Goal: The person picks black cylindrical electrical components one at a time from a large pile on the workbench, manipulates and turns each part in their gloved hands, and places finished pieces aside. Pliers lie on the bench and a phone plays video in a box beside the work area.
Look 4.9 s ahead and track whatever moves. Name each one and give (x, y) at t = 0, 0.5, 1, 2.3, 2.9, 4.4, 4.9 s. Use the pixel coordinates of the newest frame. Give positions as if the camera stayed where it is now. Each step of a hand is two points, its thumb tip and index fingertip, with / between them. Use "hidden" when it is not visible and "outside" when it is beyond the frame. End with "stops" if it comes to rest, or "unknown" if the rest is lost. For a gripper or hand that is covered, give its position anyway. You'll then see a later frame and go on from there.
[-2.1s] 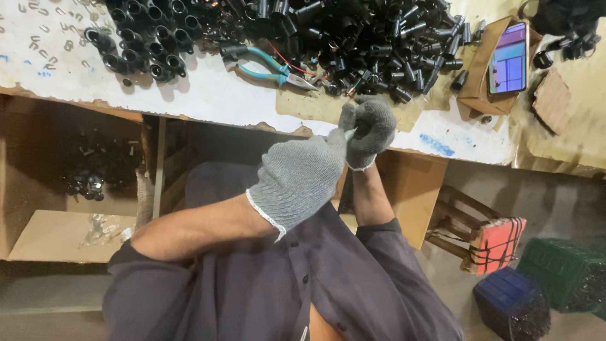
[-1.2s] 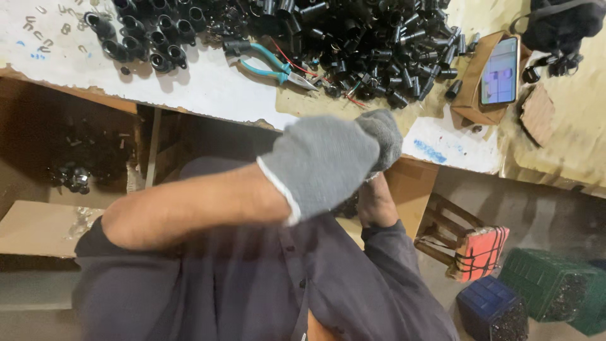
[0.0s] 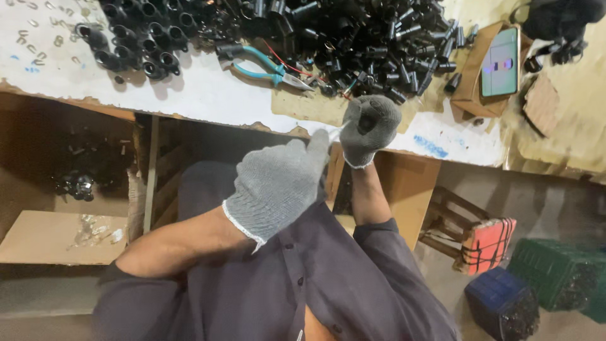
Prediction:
silver pointed metal tool: (335, 134) (351, 135) (318, 95) (246, 74) stops
black cylindrical socket housing: (366, 123) (362, 123) (351, 81) (320, 123) hidden (280, 81) (176, 53)
small metal-tipped socket insert: hidden hidden hidden (310, 118) (336, 134) (227, 123) (169, 129)
left hand: (313, 163)/(319, 134) (335, 160)/(332, 142) (308, 111)/(308, 95) (324, 125)/(317, 107) (328, 139)/(328, 145) (230, 127)/(217, 120) (173, 137)/(157, 133)
right hand: (355, 100)/(370, 102) (342, 104)/(354, 107) (341, 59)/(355, 58) (336, 119)/(329, 117) (337, 140)/(332, 129) (266, 68)/(264, 48) (168, 57)/(157, 39)

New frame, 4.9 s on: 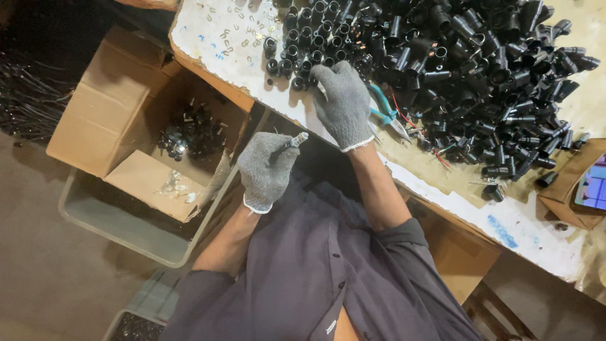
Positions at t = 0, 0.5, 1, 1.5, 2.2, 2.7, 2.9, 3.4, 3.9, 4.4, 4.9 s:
black cylindrical socket housing: (320, 87) (403, 162) (427, 189) (425, 183) (410, 182) (405, 181) (405, 183) (404, 175) (382, 175) (387, 195) (408, 187)
small metal-tipped socket insert: (296, 140) (348, 155) (415, 191) (413, 180) (411, 181) (403, 181) (404, 185) (399, 173) (385, 172) (399, 162) (410, 185)
left hand: (295, 147)/(288, 140) (338, 155)/(337, 150) (412, 190)/(400, 183) (416, 170)/(398, 172) (401, 189)/(415, 175) (401, 187)/(404, 182) (398, 188)/(405, 179) (392, 175)/(397, 165) (381, 175)/(386, 165) (391, 164)/(397, 155) (406, 196)/(421, 173)
right hand: (312, 88)/(313, 74) (393, 161)/(393, 156) (450, 184)/(430, 179) (445, 180)/(429, 172) (431, 171)/(412, 170) (423, 166)/(412, 170) (420, 169)/(408, 174) (397, 169)/(403, 167) (383, 178)/(376, 173) (399, 182)/(390, 177) (398, 183)/(415, 175)

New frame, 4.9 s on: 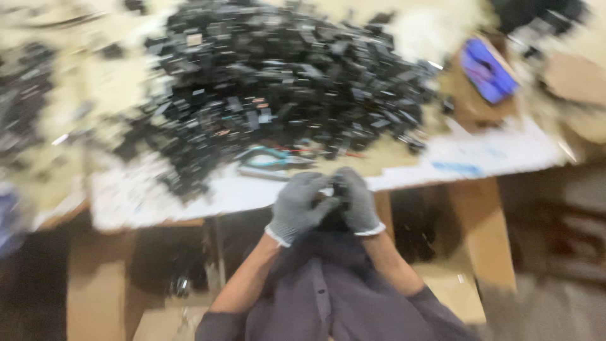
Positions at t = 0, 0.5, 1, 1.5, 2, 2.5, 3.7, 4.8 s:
black cylindrical socket housing: (339, 190) (361, 166) hidden hidden hidden hidden (420, 133) (441, 135)
small metal-tipped socket insert: (328, 191) (299, 161) (285, 172) (271, 182) hidden hidden hidden hidden
left hand: (333, 201)/(328, 177) (305, 167)/(299, 153) (305, 194)/(303, 185) (268, 188)/(269, 177) (196, 253)/(191, 249) (311, 181)/(308, 166) stops
right hand: (330, 193)/(335, 178) (356, 150)/(350, 154) (317, 181)/(314, 187) (324, 162)/(321, 171) (322, 165)/(319, 169) (351, 162)/(349, 155) (412, 123)/(419, 111) (375, 156)/(381, 144)

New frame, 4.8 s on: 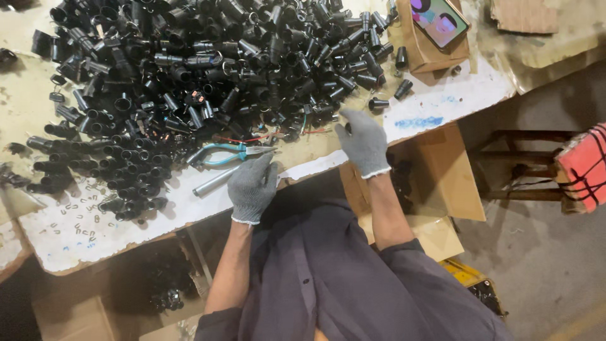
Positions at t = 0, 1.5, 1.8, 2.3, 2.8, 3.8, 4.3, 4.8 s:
left hand: (274, 164)/(270, 153) (274, 194)/(276, 190) (256, 203)/(254, 194) (281, 204)/(278, 195) (282, 209)/(285, 202) (112, 232)/(96, 228) (159, 205)/(145, 205) (163, 219)/(146, 217)
right hand: (339, 125)/(343, 111) (285, 204)/(280, 185) (291, 198)/(282, 190) (289, 185)/(281, 187) (288, 190)/(281, 197) (286, 174)/(276, 173) (292, 180)/(287, 176) (327, 151)/(329, 143)

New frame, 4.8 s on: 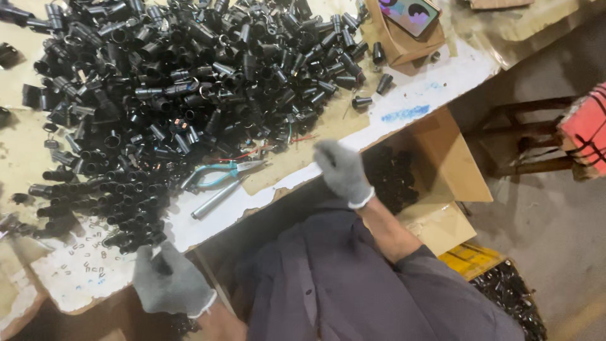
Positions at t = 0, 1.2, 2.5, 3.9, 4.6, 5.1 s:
black cylindrical socket housing: (384, 83) (380, 74) (291, 209) (275, 216) (277, 217) (227, 223)
left hand: (165, 246)/(147, 246) (261, 180)/(255, 172) (284, 200)/(281, 186) (264, 210)/(263, 201) (267, 210)/(266, 202) (280, 217)/(270, 202)
right hand: (316, 155)/(317, 147) (363, 61)/(382, 65) (286, 194)/(277, 194) (273, 198)/(272, 202) (278, 200)/(276, 202) (275, 197)/(260, 193)

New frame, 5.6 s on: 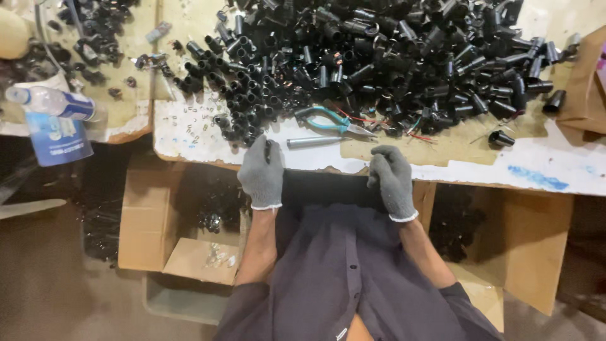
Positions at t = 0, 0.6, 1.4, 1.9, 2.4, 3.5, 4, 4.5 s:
silver pointed metal tool: (313, 142) (313, 142) (313, 142) (313, 142) (313, 142) (313, 142) (336, 134) (322, 135)
black cylindrical socket with metal core: hidden hidden hidden (394, 115) (443, 123) (414, 158) (407, 169) (395, 184)
left hand: (274, 142)/(262, 134) (272, 133)/(254, 121) (322, 139)/(322, 135) (322, 138)/(320, 133) (321, 139)/(319, 133) (335, 143)/(335, 135) (339, 144)/(336, 132) (328, 142)/(326, 137)
right hand: (376, 158)/(371, 153) (370, 161)/(367, 157) (390, 126)/(403, 119) (385, 111)/(399, 116) (437, 134)/(441, 126) (401, 142)/(409, 153) (395, 146)/(405, 158) (373, 175)/(382, 182)

